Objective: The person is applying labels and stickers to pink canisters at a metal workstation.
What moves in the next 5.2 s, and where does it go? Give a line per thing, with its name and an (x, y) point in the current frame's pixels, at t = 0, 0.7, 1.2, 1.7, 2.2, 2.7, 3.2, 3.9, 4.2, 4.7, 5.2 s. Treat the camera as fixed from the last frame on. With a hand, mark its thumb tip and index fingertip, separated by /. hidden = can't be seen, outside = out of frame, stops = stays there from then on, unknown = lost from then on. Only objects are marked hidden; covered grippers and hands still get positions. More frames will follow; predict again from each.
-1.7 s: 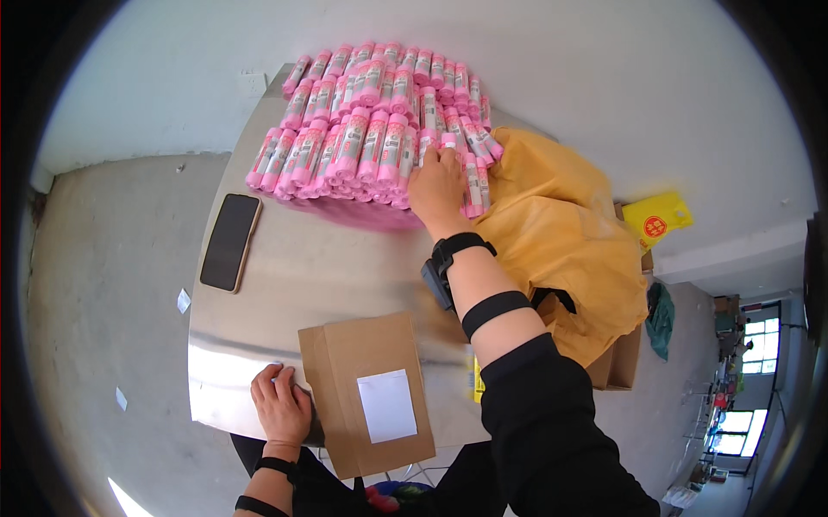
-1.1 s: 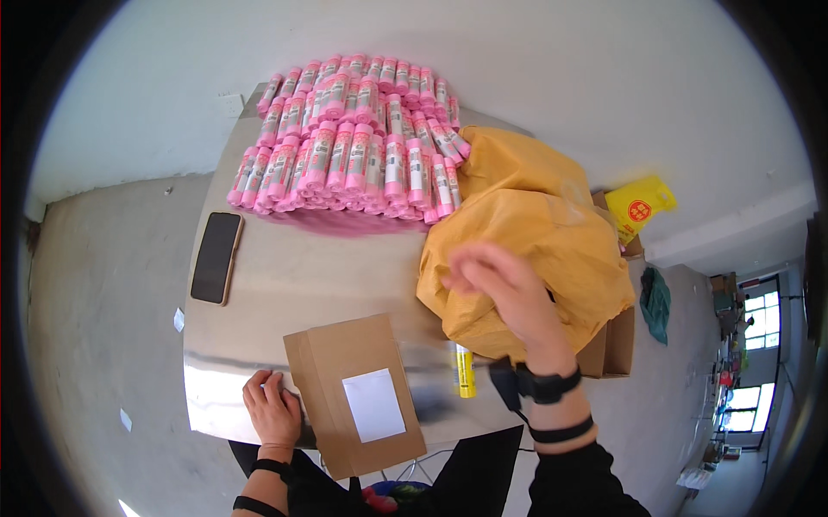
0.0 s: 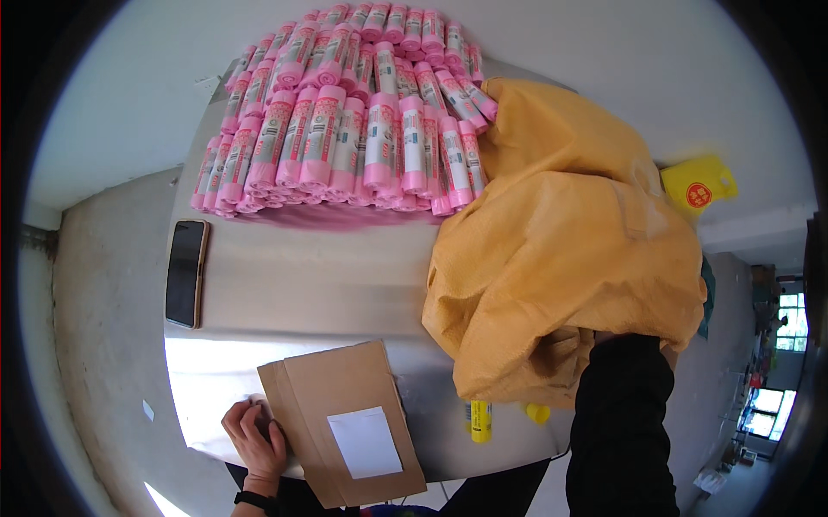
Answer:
pink roll: hidden hidden (592, 336) (434, 510) (403, 516) (402, 512) outside outside outside outside outside
yellow woven sack: (565, 248) (568, 252) (571, 271) (567, 329) stops
left hand: (270, 426)/(255, 408) (269, 419)/(255, 403) (268, 421)/(250, 402) outside/(404, 502) outside/(404, 501) (385, 513)/(389, 487) outside/(381, 504) (364, 515)/(364, 514) outside outside/(389, 516) outside
right hand: (529, 244)/(531, 233) (565, 259)/(566, 248) (598, 324)/(595, 305) (459, 514)/(425, 502) (426, 506)/(421, 502) (438, 498)/(429, 479) outside/(416, 506) outside/(418, 507) outside/(417, 506) outside/(417, 506) outside

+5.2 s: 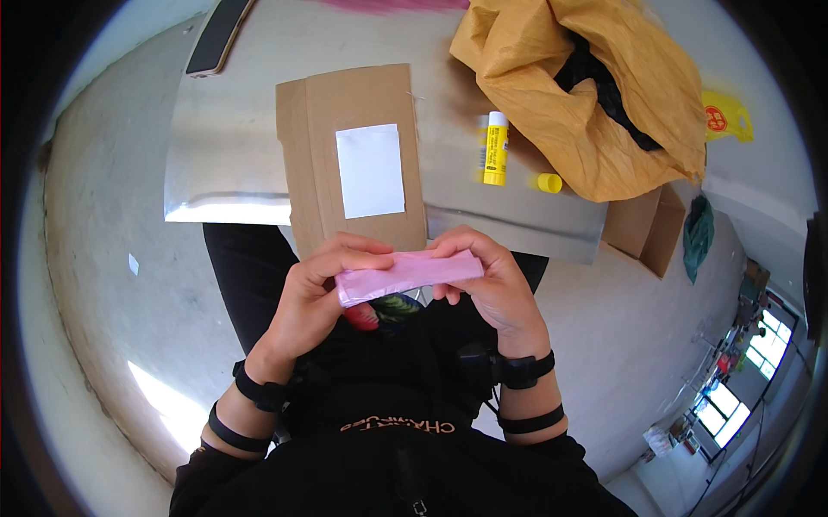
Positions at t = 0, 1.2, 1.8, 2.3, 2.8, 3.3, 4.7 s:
pink roll: (409, 275) (402, 271) (397, 265) (401, 263) (386, 257) (376, 203) (375, 197)
left hand: (370, 287)/(391, 265) (361, 281)/(380, 263) (374, 288)/(378, 260) (376, 290)/(378, 261) (355, 271)/(355, 256) (350, 218)/(344, 195) (373, 220)/(385, 212)
right hand: (441, 271)/(434, 253) (429, 278)/(424, 247) (453, 248)/(438, 248) (455, 235)/(438, 237) (422, 270)/(426, 239) (398, 213)/(410, 187) (391, 200)/(390, 184)

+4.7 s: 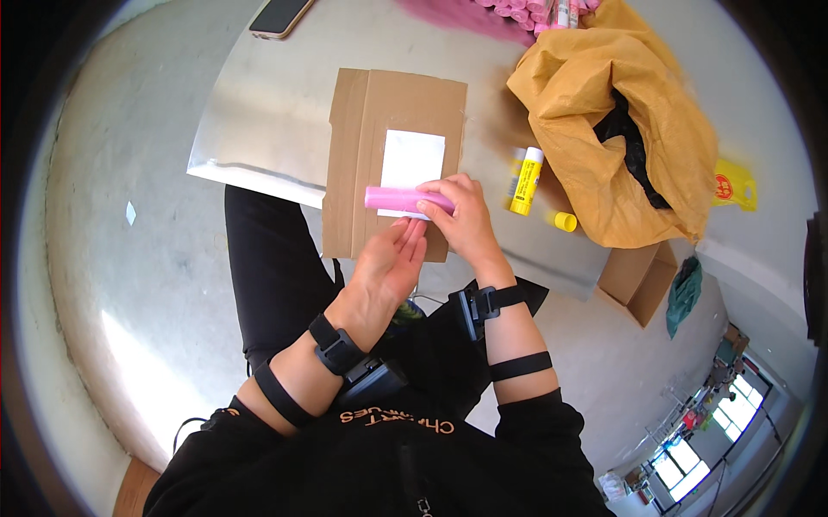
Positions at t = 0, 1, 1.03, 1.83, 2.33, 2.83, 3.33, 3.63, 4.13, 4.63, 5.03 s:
pink roll: (408, 200) (411, 199) (411, 199) (413, 189) (407, 186) (410, 185) (411, 182) (413, 182) (410, 182) stops
left hand: (400, 222)/(411, 217) (402, 210)/(407, 188) (403, 210)/(408, 188) (404, 198)/(405, 177) (386, 193)/(386, 175) (388, 191)/(386, 176) (388, 178)/(382, 169) (387, 180)/(378, 170) (388, 185)/(381, 174) (389, 174)/(380, 169) (363, 175)/(355, 171)
right hand: (422, 207)/(424, 191) (423, 201)/(422, 188) (425, 201)/(423, 188) (428, 205)/(431, 185) (426, 198)/(430, 181) (428, 188)/(432, 180) (429, 178)/(435, 172) (431, 186)/(444, 172) (430, 188)/(431, 178) (424, 200)/(426, 180) (423, 193)/(423, 172)

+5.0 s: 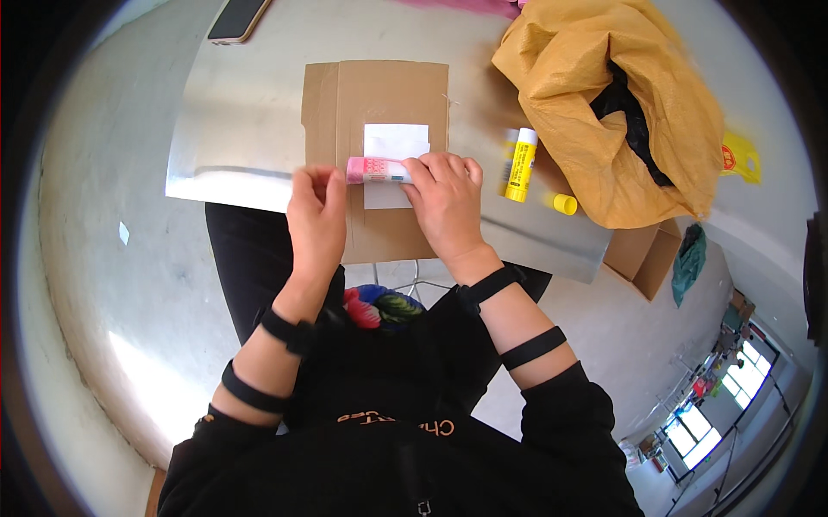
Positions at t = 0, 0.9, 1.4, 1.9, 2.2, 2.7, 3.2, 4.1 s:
pink roll: (392, 171) (390, 302) (423, 391) (421, 423) (422, 425) (439, 441) (440, 432) (462, 411)
printed paper label with white back: (392, 162) (393, 282) (423, 398) (415, 430) (413, 429) (425, 449) (432, 437) (451, 419)
left hand: (341, 177)/(332, 173) (389, 288)/(396, 280) (402, 400)/(407, 377) (391, 433)/(408, 412) (382, 428)/(405, 417) (401, 454)/(417, 448) (389, 430)/(425, 452) (403, 421)/(446, 429)
right hand: (407, 187)/(405, 165) (424, 309)/(412, 290) (452, 393)/(446, 352) (440, 428)/(428, 403) (445, 432)/(435, 405) (470, 441)/(458, 412) (481, 431)/(450, 407) (476, 426)/(463, 384)

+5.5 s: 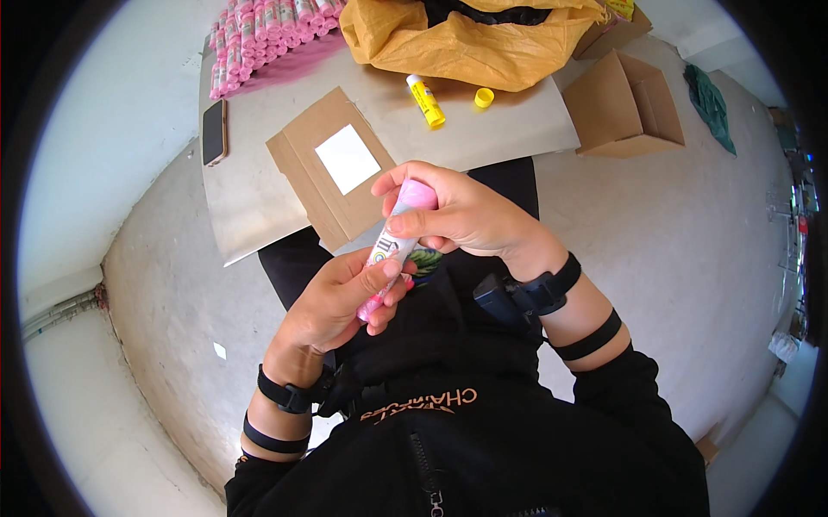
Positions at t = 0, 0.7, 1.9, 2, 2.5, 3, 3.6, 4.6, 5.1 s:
pink roll: (395, 247) (351, 260) (338, 232) (339, 230) (351, 236) (367, 237) (364, 240) (374, 259) (374, 264)
printed paper label with white back: (392, 251) (351, 259) (338, 232) (339, 232) (348, 241) (364, 253) (365, 261) (371, 267) (371, 270)
left hand: (392, 260)/(410, 277) (298, 226)/(340, 195) (307, 260)/(297, 236) (322, 269)/(301, 242) (336, 265)/(325, 245) (345, 260)/(342, 242) (341, 251)/(338, 241) (338, 255)/(345, 253) (330, 248)/(347, 249)
right hand: (390, 227)/(375, 199) (364, 284)/(356, 260) (368, 220)/(375, 170) (366, 211)/(358, 179) (355, 254)/(358, 205) (364, 263)/(363, 222) (364, 259)/(360, 221) (369, 262)/(363, 225) (365, 253)/(356, 223)

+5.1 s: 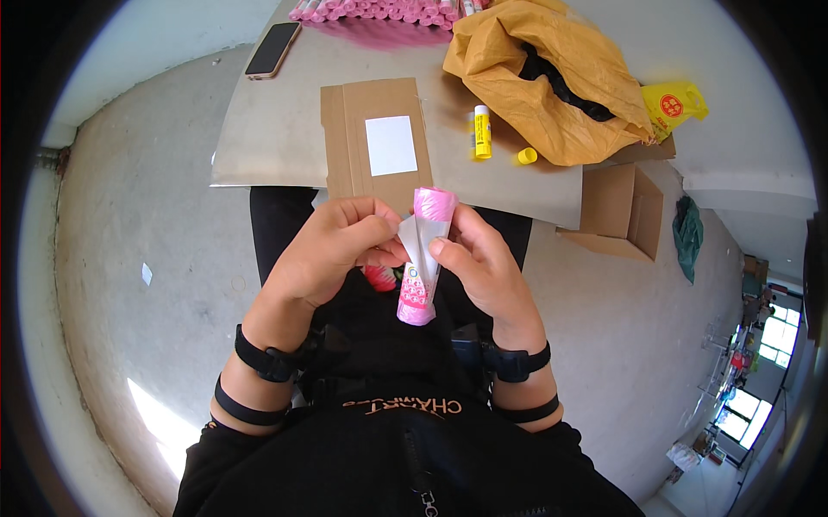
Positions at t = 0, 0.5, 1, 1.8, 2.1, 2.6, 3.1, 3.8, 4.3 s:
pink roll: (426, 255) (443, 216) (439, 211) (445, 220) (444, 220) (445, 205) (454, 208) (443, 211) (433, 214)
printed paper label with white back: (420, 258) (435, 216) (428, 213) (428, 215) (434, 220) (434, 213) (440, 219) (439, 213) (432, 215)
left hand: (392, 220)/(400, 229) (410, 232)/(404, 192) (414, 228)/(418, 185) (424, 242)/(423, 193) (422, 246)/(434, 196) (412, 229)/(428, 191) (417, 236)/(441, 185) (421, 258)/(458, 208) (397, 259)/(451, 203)
right hand: (432, 241)/(420, 210) (465, 205)/(452, 171) (461, 211)/(453, 173) (457, 200)/(451, 180) (451, 202)/(444, 179) (468, 193)/(444, 171) (472, 175)/(467, 159) (484, 170)/(453, 162) (501, 163)/(448, 170)

